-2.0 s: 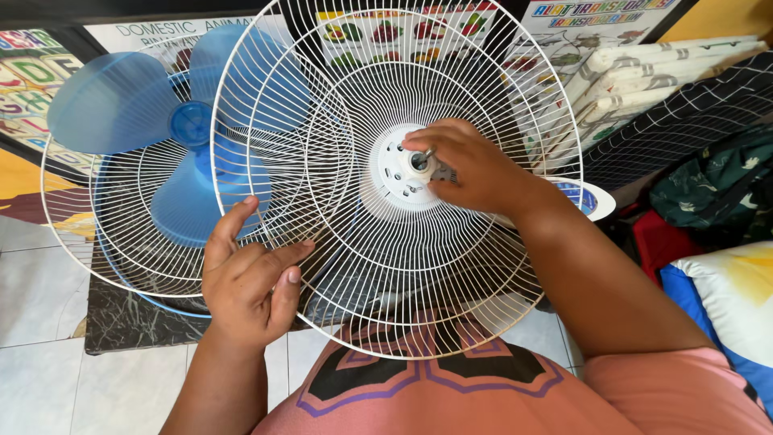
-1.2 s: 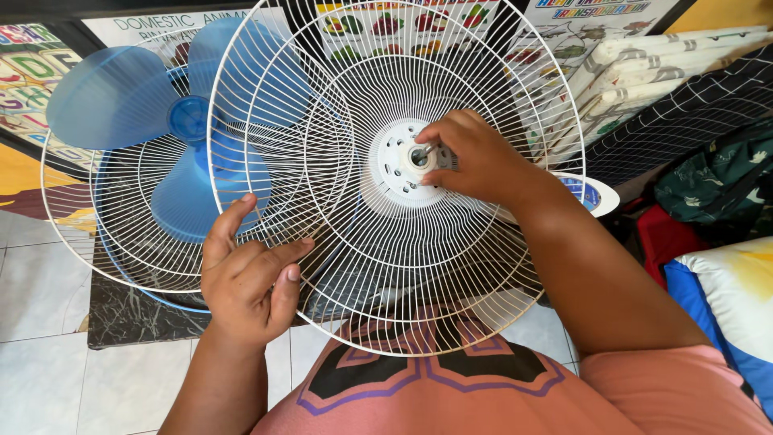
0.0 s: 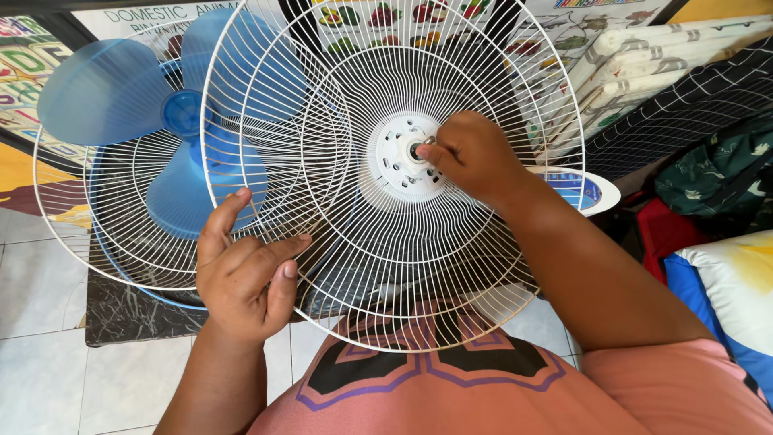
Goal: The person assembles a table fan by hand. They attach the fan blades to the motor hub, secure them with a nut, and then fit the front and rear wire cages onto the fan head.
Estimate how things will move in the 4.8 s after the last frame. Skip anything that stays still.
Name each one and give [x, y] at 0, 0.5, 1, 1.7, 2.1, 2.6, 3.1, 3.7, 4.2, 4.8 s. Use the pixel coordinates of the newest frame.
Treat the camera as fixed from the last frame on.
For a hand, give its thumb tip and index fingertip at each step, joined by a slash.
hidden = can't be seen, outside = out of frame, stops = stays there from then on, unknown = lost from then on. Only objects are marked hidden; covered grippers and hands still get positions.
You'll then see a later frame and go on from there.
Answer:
right hand: [420, 155]/[444, 158] [423, 155]/[416, 108] [417, 144]/[415, 125] [414, 149]/[446, 150] [420, 176]/[414, 129] [407, 158]/[437, 127] [396, 169]/[433, 141] [425, 187]/[416, 135] [402, 170]/[433, 136] [392, 160]/[426, 133]

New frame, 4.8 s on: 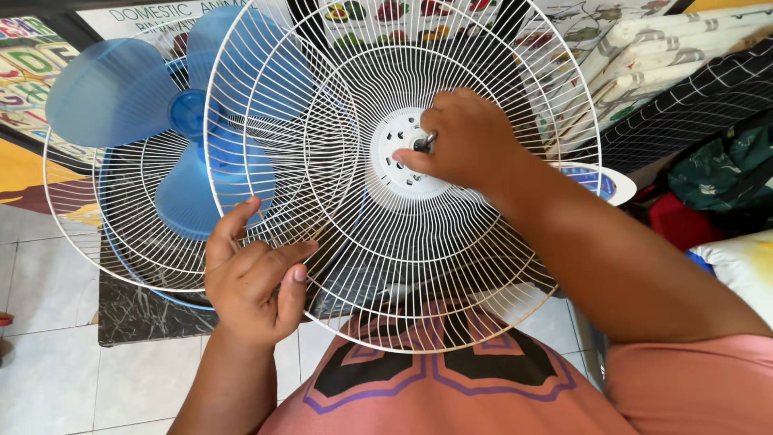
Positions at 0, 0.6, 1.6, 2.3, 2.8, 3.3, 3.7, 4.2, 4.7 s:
left hand: [301, 258]/[310, 237] [302, 259]/[311, 238] [306, 262]/[317, 244] [306, 258]/[316, 243] [311, 265]/[320, 250] [306, 264]/[317, 250] [308, 264]/[316, 250] [311, 266]/[319, 254] [315, 267]/[321, 253]
right hand: [398, 161]/[432, 133] [436, 177]/[408, 139] [426, 186]/[423, 134] [403, 169]/[439, 132] [432, 185]/[428, 133] [414, 183]/[438, 136] [403, 174]/[434, 131] [421, 188]/[437, 131] [425, 189]/[432, 137]

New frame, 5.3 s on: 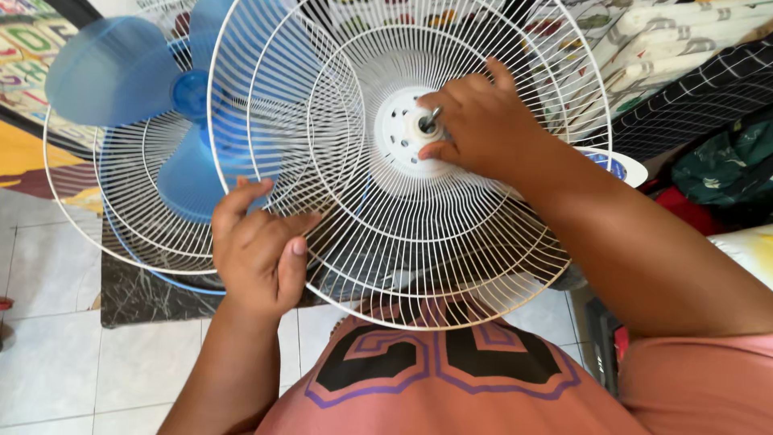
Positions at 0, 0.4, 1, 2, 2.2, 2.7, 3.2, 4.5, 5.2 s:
blue three-blade fan propeller: [193, 94] [193, 94] [193, 94] [193, 94] [193, 94] [208, 95] [245, 95] [146, 166] [346, 221]
left hand: [302, 232]/[314, 212] [315, 245]/[315, 204] [325, 282]/[302, 220] [146, 249]/[111, 192] [104, 220]/[91, 169] [33, 121]/[30, 101] [87, 94]/[73, 79] outside [85, 264]/[78, 188]
right hand: [421, 160]/[424, 103] [391, 222]/[402, 171] [350, 294]/[356, 250] [152, 303]/[124, 295] [170, 236]/[159, 220] [275, 161]/[287, 142] [292, 156]/[306, 138] [236, 266]/[238, 241] [453, 361]/[450, 330]

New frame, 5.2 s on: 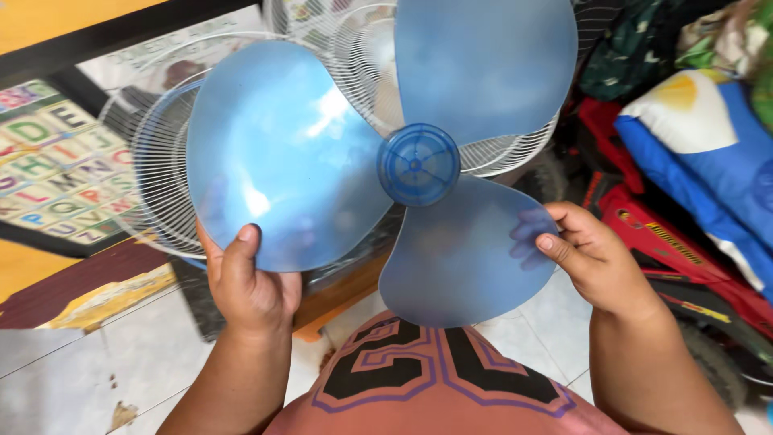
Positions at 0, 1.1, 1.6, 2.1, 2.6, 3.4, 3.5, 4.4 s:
blue three-blade fan propeller: [418, 164] [553, 71] [489, 32] [446, 52] [455, 62] stops
left hand: [250, 232]/[222, 178] [434, 196]/[367, 126] [355, 179]/[275, 158] [354, 191]/[281, 149] [366, 195]/[293, 154] [371, 193]/[298, 148] [370, 191]/[299, 148] [361, 171]/[302, 145]
right hand: [540, 239]/[526, 223] [524, 134]/[579, 20] [482, 93]/outside [449, 105]/[449, 10] [456, 115]/[455, 22] [460, 108]/[448, 19] [461, 109]/[447, 20] [470, 108]/[440, 26]

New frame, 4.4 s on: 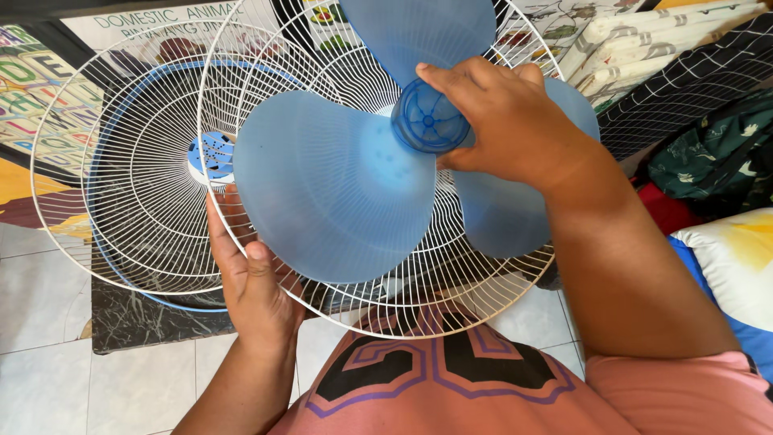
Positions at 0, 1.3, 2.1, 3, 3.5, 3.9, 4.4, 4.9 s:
blue three-blade fan propeller: [430, 117] [422, 121] [344, 126] stops
small white blade cap nut: hidden hidden hidden [185, 298] [250, 257] [264, 252] [267, 252] [257, 317]
left hand: [253, 245]/[219, 180] [246, 230]/[215, 171] [234, 285]/[194, 233] [175, 325]/[175, 278] [213, 296]/[215, 274] [246, 309]/[253, 286] [254, 312]/[262, 285] [245, 332]/[248, 324]
right hand: [444, 174]/[420, 75] [426, 169]/[434, 83] [383, 289]/[365, 242] [226, 321]/[203, 317] [265, 256]/[260, 248] [266, 258]/[265, 237] [276, 262]/[271, 242] [278, 330]/[259, 297]

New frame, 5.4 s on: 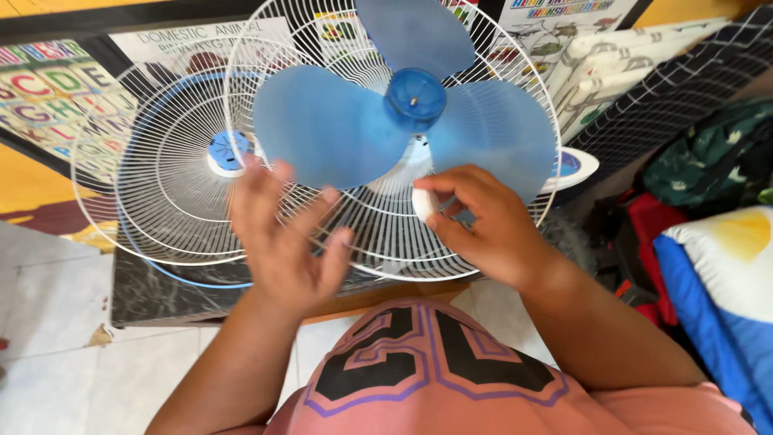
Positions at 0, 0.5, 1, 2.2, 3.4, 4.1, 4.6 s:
blue three-blade fan propeller: [414, 99] [414, 99] [414, 99] [427, 141] [433, 148] stops
small white blade cap nut: [423, 202] [442, 134] [435, 133] [431, 145] stops
left hand: [344, 228]/[325, 194] [261, 197]/[165, 180] [294, 240]/[236, 192] [331, 253]/[279, 209] [345, 281]/[258, 198] stops
right hand: [429, 222]/[417, 185] [444, 151]/[440, 115] [440, 151]/[431, 117] [443, 158]/[423, 135] [464, 143]/[441, 126] [461, 154]/[434, 144] [465, 155]/[438, 141]

